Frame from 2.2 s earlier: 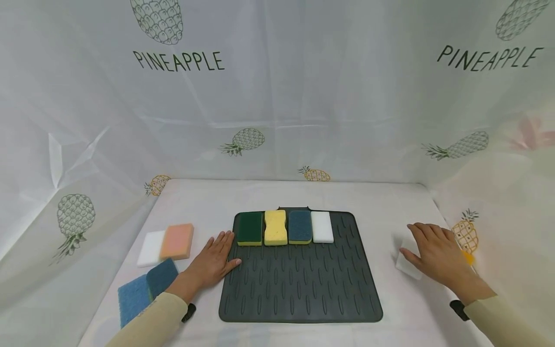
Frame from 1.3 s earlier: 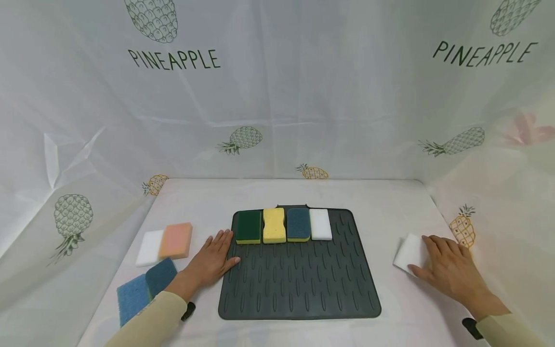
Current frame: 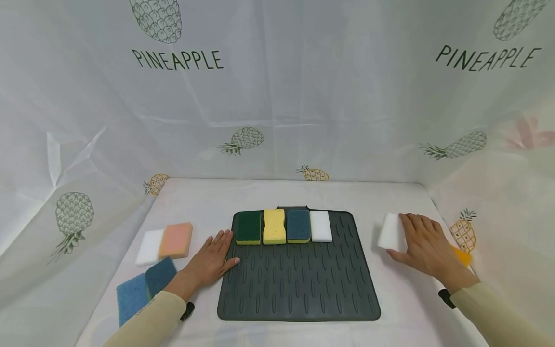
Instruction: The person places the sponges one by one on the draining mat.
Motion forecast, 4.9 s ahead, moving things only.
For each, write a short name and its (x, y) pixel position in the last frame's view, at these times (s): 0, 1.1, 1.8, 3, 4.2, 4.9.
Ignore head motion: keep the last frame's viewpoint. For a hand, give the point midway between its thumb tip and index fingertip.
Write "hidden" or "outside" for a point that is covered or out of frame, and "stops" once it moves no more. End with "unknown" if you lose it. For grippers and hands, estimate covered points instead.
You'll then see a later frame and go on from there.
white sponge: (393, 232) (348, 226) (343, 226) stops
orange sponge: (460, 257) (460, 257) (460, 257) (460, 257) (460, 257) (447, 261)
right hand: (399, 235) (354, 228) (348, 228) (347, 228) (399, 237) (453, 262)

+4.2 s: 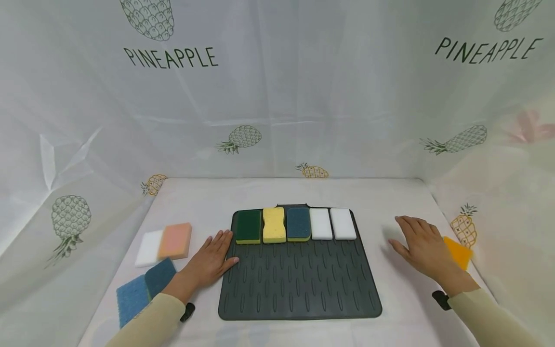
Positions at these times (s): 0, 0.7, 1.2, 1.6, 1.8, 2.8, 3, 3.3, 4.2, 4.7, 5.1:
orange sponge: (455, 255) (448, 258) (449, 257) (452, 257) (453, 257) (424, 240) (411, 233) (398, 225) (339, 218) (291, 236) (260, 259)
right hand: (399, 233) (454, 258) (461, 261) (465, 264) (466, 265) (432, 245) (422, 238) (405, 230) (345, 221) (294, 240) (260, 262)

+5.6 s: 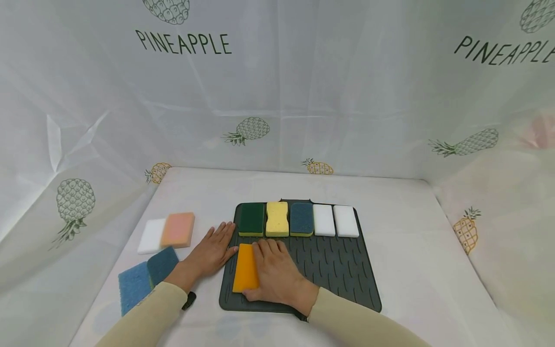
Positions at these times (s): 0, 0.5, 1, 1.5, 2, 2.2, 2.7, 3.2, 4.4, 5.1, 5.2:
orange sponge: (248, 268) (245, 271) (243, 271) (246, 272) (258, 275) stops
right hand: (247, 271) (244, 273) (243, 272) (249, 264) (314, 233) (345, 231) (371, 242) (369, 243) unknown

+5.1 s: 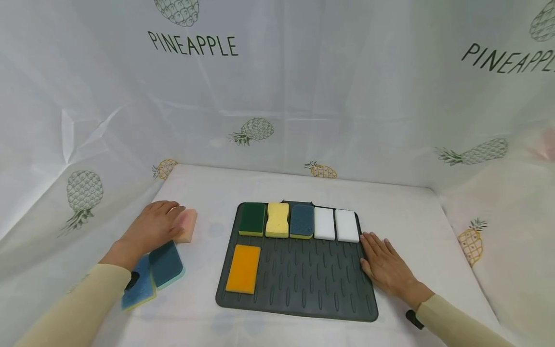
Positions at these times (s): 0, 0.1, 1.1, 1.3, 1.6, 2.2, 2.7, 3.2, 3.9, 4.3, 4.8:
pink sponge: (185, 226) (185, 226) (185, 228) (185, 228) (190, 220) (211, 212) (236, 220) (268, 251) (274, 271) stops
left hand: (180, 222) (178, 223) (182, 227) (181, 228) (186, 222) (208, 213) (234, 221) (269, 253) (278, 274) stops

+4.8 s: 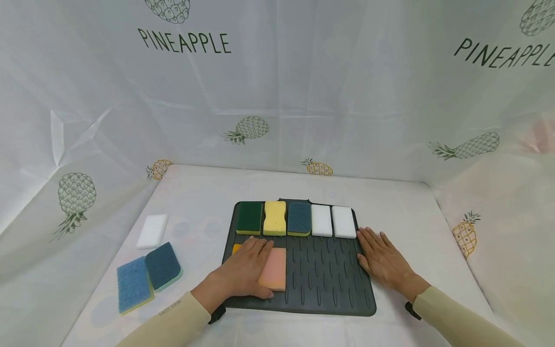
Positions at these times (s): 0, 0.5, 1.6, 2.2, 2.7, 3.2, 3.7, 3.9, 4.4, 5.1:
white sponge: (153, 230) (153, 230) (154, 229) (150, 231) (152, 219) (171, 206) (190, 200) (200, 199) (227, 205) (286, 243)
left hand: (273, 271) (224, 235) (146, 230) (142, 235) (143, 224) (162, 209) (183, 202) (194, 200) (222, 207) (287, 245)

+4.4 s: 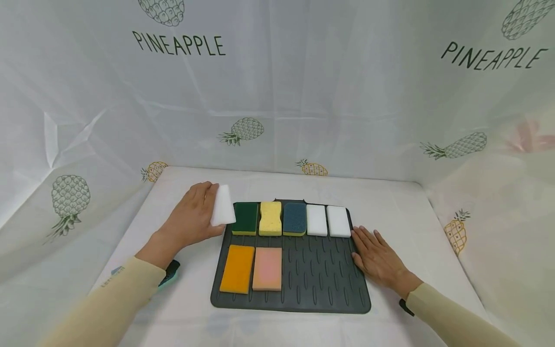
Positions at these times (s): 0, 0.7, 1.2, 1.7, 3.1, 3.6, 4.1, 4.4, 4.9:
white sponge: (222, 205) (281, 242) (299, 267) (297, 271) stops
dark teal sponge with light blue base: (170, 276) (170, 276) (170, 276) (170, 276) (170, 276) (170, 276) (170, 276) (170, 276) (159, 261)
left hand: (218, 207) (282, 244) (302, 269) (300, 274) (303, 276) (279, 260) (202, 258) (169, 266) (153, 273)

